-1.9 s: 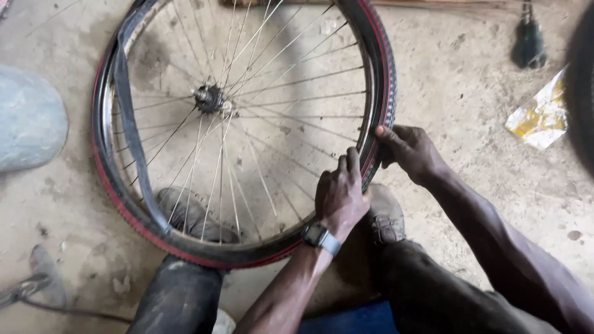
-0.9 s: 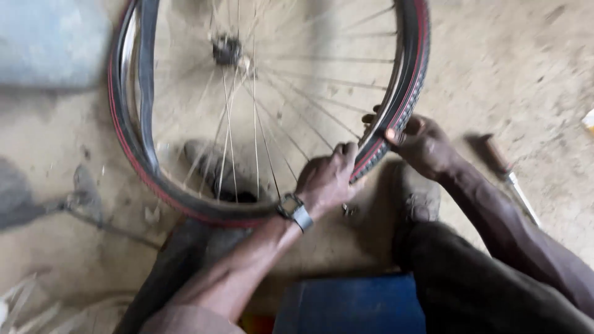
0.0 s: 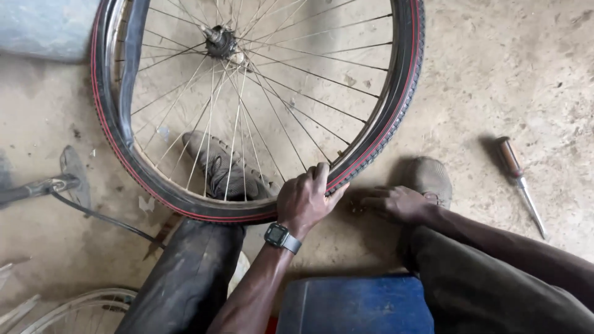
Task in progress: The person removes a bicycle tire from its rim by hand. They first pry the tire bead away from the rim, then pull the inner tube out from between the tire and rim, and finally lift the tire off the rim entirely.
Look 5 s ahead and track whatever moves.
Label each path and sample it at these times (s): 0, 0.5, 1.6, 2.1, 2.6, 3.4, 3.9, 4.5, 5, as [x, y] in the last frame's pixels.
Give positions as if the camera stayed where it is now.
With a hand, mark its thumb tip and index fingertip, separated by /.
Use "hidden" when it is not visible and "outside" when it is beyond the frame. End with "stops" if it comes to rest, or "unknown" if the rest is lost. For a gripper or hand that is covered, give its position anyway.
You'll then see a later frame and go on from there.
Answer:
spoked bicycle wheel with red-striped tire: [255, 56] [250, 60] [240, 66] [240, 62] [242, 65] [277, 58] [285, 54] [286, 70] [295, 48]
dark gray rubber inner tube: [130, 60] [123, 60] [118, 69] [118, 64] [123, 54] [157, 57] [161, 57] [165, 64] [169, 66]
left hand: [346, 188]/[323, 174] [346, 187]/[324, 172] [350, 189]/[329, 171] [351, 188]/[328, 168] [357, 188]/[334, 168] [422, 162]/[387, 147] [421, 179]/[390, 150] [405, 181]/[385, 155] [436, 102]/[428, 106]
right hand: [377, 212]/[363, 201] [380, 213]/[373, 211] [344, 151]/[344, 149] [338, 146]/[342, 144] [418, 113]/[410, 129] [445, 95]/[430, 128] [438, 97]/[431, 132] [419, 131]/[417, 144] [467, 95]/[439, 114]

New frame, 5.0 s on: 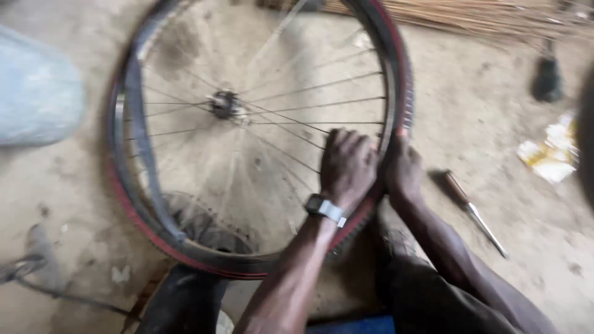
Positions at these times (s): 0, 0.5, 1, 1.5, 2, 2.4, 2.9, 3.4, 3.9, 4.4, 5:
spoked bicycle wheel with red-striped tire: [255, 116] [261, 130] [263, 132] [258, 139] [215, 133] [222, 141] stops
dark gray rubber inner tube: [140, 144] [150, 162] [153, 162] [147, 168] [92, 150] [104, 151] [105, 154] stops
left hand: [378, 152]/[373, 156] [385, 159]/[380, 159] [386, 161]/[377, 162] [392, 208]/[371, 149] [322, 231]/[322, 183] [326, 261]/[315, 234] [334, 220]/[333, 210] [334, 216]/[328, 212] [335, 216]/[334, 215] stops
right hand: [407, 140]/[390, 157] [404, 136]/[395, 164] [403, 137]/[393, 162] [393, 139]/[381, 162] [343, 179]/[332, 201] [327, 211]/[338, 236] [371, 186]/[356, 183] [313, 173]/[304, 174] [303, 189]/[306, 192] [312, 187]/[303, 193] [311, 199]/[306, 202]

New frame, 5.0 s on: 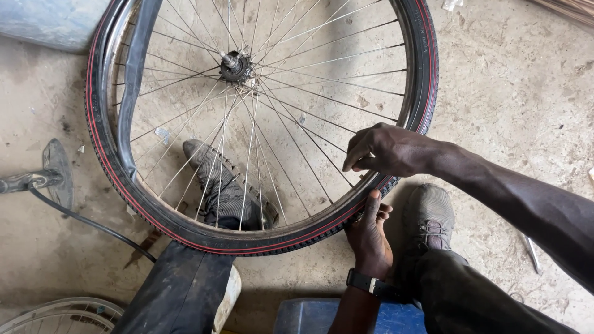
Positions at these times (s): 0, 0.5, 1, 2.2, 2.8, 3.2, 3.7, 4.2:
right hand: [355, 169]/[347, 171] [358, 174]/[355, 175] [370, 172]/[360, 179] [354, 175]/[359, 178] [344, 181]/[350, 177] [332, 177]/[352, 178] [344, 178]/[352, 176] [344, 173]/[355, 174]

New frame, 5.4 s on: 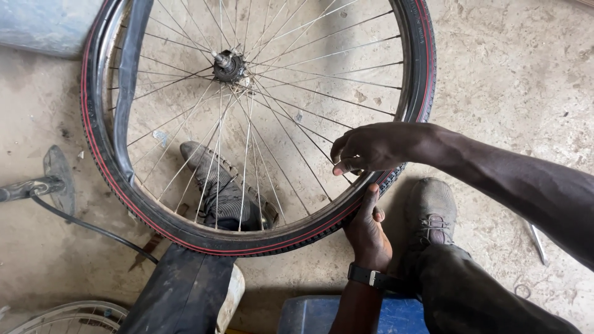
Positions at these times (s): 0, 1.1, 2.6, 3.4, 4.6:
spoked bicycle wheel with red-striped tire: [254, 82] [259, 81] [319, 59] hidden hidden
dark gray rubber inner tube: [129, 74] [130, 75] outside [32, 257] hidden
left hand: [374, 185]/[363, 186] [374, 186]/[365, 189] [292, 212]/[305, 199] [481, 324]/[489, 245] unknown
right hand: [334, 175]/[347, 173] [350, 173]/[358, 169] [499, 54]/[481, 68] unknown

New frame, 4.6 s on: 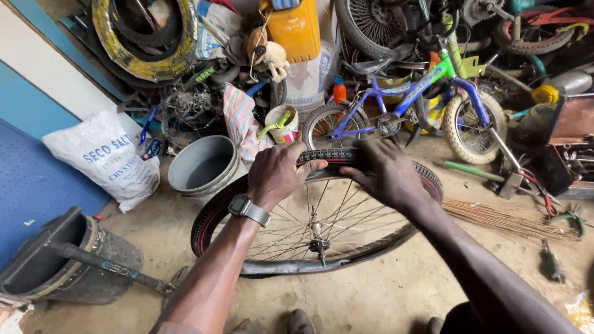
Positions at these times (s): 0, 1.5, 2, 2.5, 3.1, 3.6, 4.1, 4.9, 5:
spoked bicycle wheel with red-striped tire: [317, 215] [322, 231] [325, 235] [323, 236] [327, 231] [341, 229] [341, 235] stops
dark gray rubber inner tube: [297, 266] [344, 317] [347, 317] [336, 316] [338, 304] [362, 311] [362, 311] [359, 314] [354, 312]
left hand: [326, 165]/[308, 155] [276, 189]/[292, 203] [275, 194]/[287, 194] [271, 204]/[279, 203] [275, 199]/[283, 197] [297, 195]/[308, 198] [289, 213]/[302, 221] [288, 218]/[299, 230] [287, 216]/[297, 229]
right hand: [344, 174]/[358, 146] [310, 170]/[307, 171] [295, 187]/[312, 176] [294, 199]/[308, 189] [321, 182]/[312, 187] [334, 150]/[342, 156] [326, 169]/[334, 169] [326, 178]/[333, 183] [327, 178]/[334, 180]

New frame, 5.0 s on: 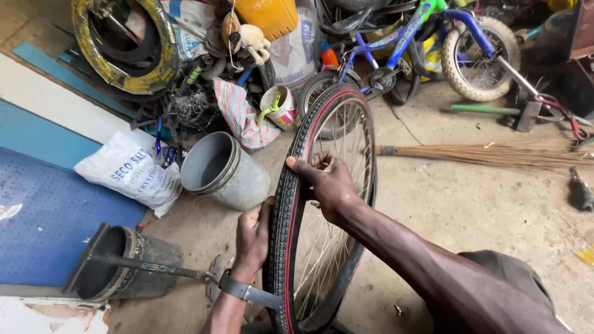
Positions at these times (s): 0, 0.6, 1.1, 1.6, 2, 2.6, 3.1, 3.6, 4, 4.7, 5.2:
spoked bicycle wheel with red-striped tire: [322, 209] [313, 209] [314, 197] [312, 199] [309, 195] [318, 185] [325, 174] [321, 172] [316, 175] [309, 177] [312, 172]
dark gray rubber inner tube: [343, 278] [330, 283] [303, 259] [286, 256] [272, 256] [284, 255] [292, 246] [305, 245] [319, 231] [300, 220] [312, 221]
left hand: [268, 201]/[284, 211] [261, 205]/[276, 217] [291, 185]/[269, 173] [280, 173]/[261, 179] [253, 192]/[235, 186] [258, 194]/[248, 193] [260, 185]/[252, 193] [270, 184]/[263, 193] [289, 164]/[294, 169] [277, 166]/[281, 174] [277, 168]/[279, 171]
right hand: [290, 159]/[304, 158] [294, 158]/[310, 142] [310, 160]/[307, 124] [312, 143]/[316, 116] [309, 139]/[310, 123] [273, 171]/[277, 144] [282, 146]/[284, 118] [275, 160]/[266, 134] [305, 177]/[306, 162] [307, 220]/[305, 217] [299, 264]/[316, 232]

